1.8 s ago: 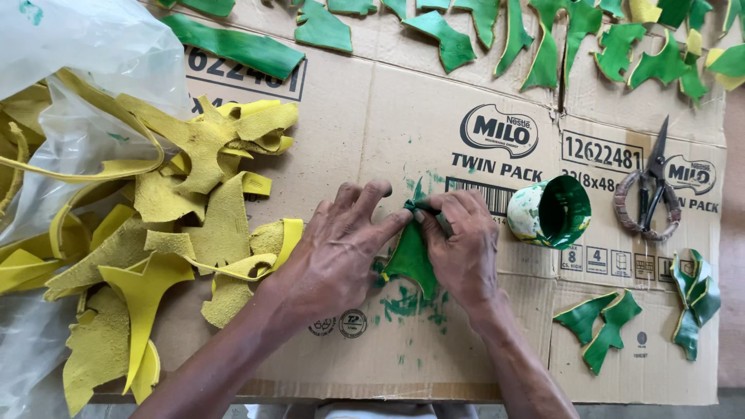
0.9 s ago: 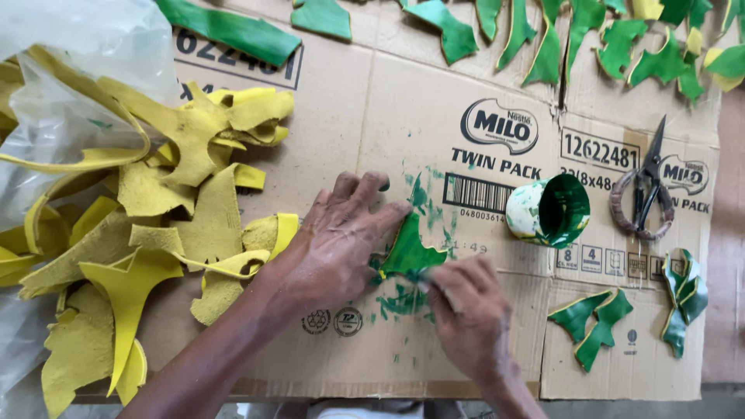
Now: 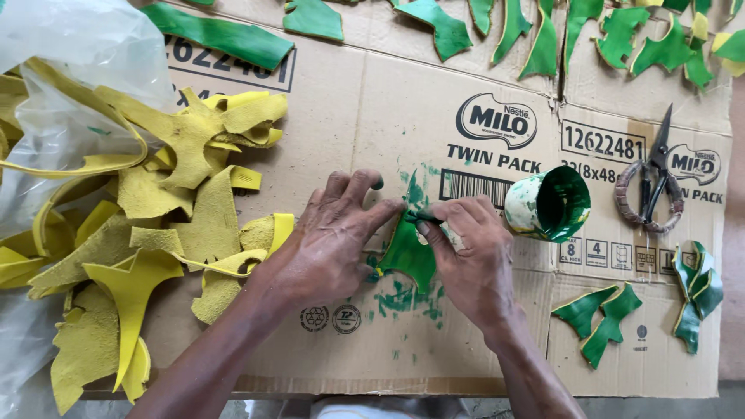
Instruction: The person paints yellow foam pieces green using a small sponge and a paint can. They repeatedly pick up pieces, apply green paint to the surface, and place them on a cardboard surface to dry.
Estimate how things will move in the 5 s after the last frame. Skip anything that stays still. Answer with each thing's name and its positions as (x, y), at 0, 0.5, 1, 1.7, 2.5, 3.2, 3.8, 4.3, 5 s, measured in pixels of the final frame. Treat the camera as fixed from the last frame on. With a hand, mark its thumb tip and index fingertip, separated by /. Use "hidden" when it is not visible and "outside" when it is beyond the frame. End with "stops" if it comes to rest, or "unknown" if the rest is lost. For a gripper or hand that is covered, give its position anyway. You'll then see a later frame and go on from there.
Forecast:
small paint-soaked green sponge: (419, 216) (464, 181) (428, 192) (409, 210) (385, 274) (484, 265) (444, 265) (443, 227) (433, 230)
green-painted foam piece: (409, 253) (406, 253) (405, 253) (401, 255) (405, 248) (408, 244) (413, 207) (389, 44) (373, 47)
left hand: (363, 276)/(402, 202) (354, 273)/(393, 203) (359, 271)/(397, 197) (362, 277)/(393, 199) (366, 276)/(394, 190) (386, 289)/(417, 191) (407, 236)/(401, 188) (367, 53)/(382, 21) (340, 62)/outside
right hand: (423, 226)/(427, 212) (460, 192)/(466, 182) (436, 195)/(440, 183) (415, 225)/(412, 211) (396, 280)/(395, 270) (488, 277)/(498, 264) (446, 276)/(452, 259) (451, 233)/(446, 222) (441, 236)/(438, 223)

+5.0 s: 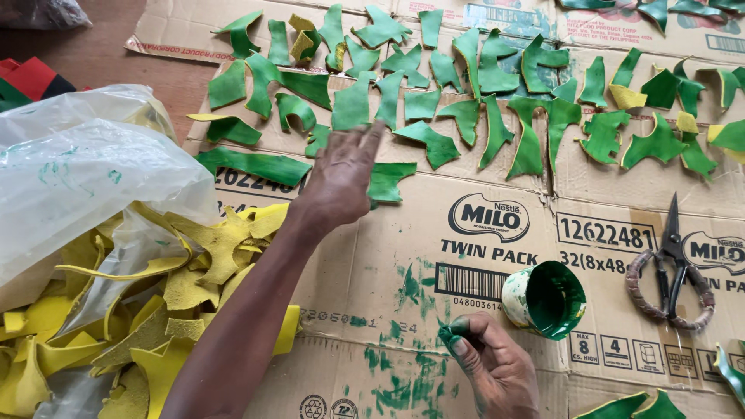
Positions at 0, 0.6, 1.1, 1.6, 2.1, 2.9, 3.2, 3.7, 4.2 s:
small paint-soaked green sponge: (451, 335) (454, 334) (437, 344) (408, 370) (397, 381) (417, 377) (439, 375) (480, 378) (475, 369)
green-painted foam piece: (388, 180) (400, 147) (381, 156) stops
yellow foam piece with a thin tail: (286, 328) (286, 328) (286, 328) (286, 328) (285, 325) (270, 292) (309, 289) (381, 331) (393, 327)
left hand: (362, 193)/(378, 113) (400, 169)/(374, 110) (420, 338)/(420, 321) (337, 380)/(345, 356) (281, 355)/(272, 312) (272, 312)/(259, 311) (313, 309)/(288, 317) (388, 380)/(395, 354) (381, 402)/(390, 345)
right hand: (458, 342)/(456, 328) (459, 339)/(455, 326) (459, 350)/(438, 334) (422, 370)/(413, 360) (406, 391)/(403, 370) (426, 384)/(424, 363) (452, 386)/(447, 359) (497, 397)/(497, 363) (485, 385)/(486, 356)

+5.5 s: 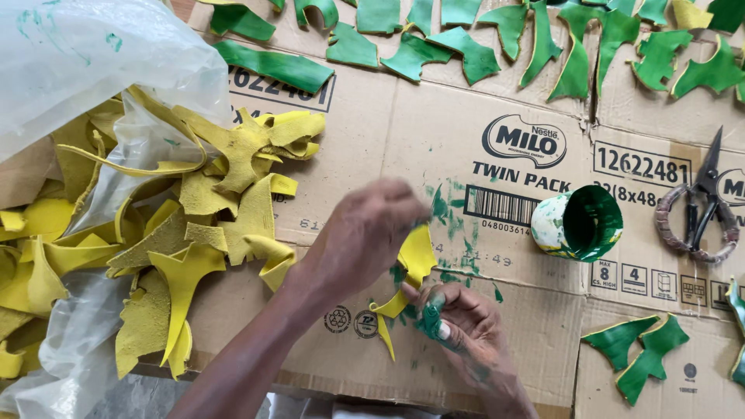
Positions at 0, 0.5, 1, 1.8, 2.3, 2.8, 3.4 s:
small paint-soaked green sponge: (431, 319) (493, 325) (594, 228) (596, 214) (467, 265) (429, 249) (423, 235)
yellow foam piece with a thin tail: (416, 256) (417, 258) (430, 227) (410, 244) (417, 243) (409, 255) (402, 254)
left hand: (413, 219)/(428, 218) (400, 289)/(414, 243) (421, 304)/(437, 251) (407, 308)/(427, 269) (405, 306)/(419, 277) (400, 294)/(395, 252) (399, 295)/(395, 261)
right hand: (436, 330)/(430, 314) (505, 343)/(496, 322) (611, 239)/(610, 221) (612, 221)/(602, 211) (471, 279)/(473, 265) (437, 266)/(437, 254) (431, 242)/(433, 231)

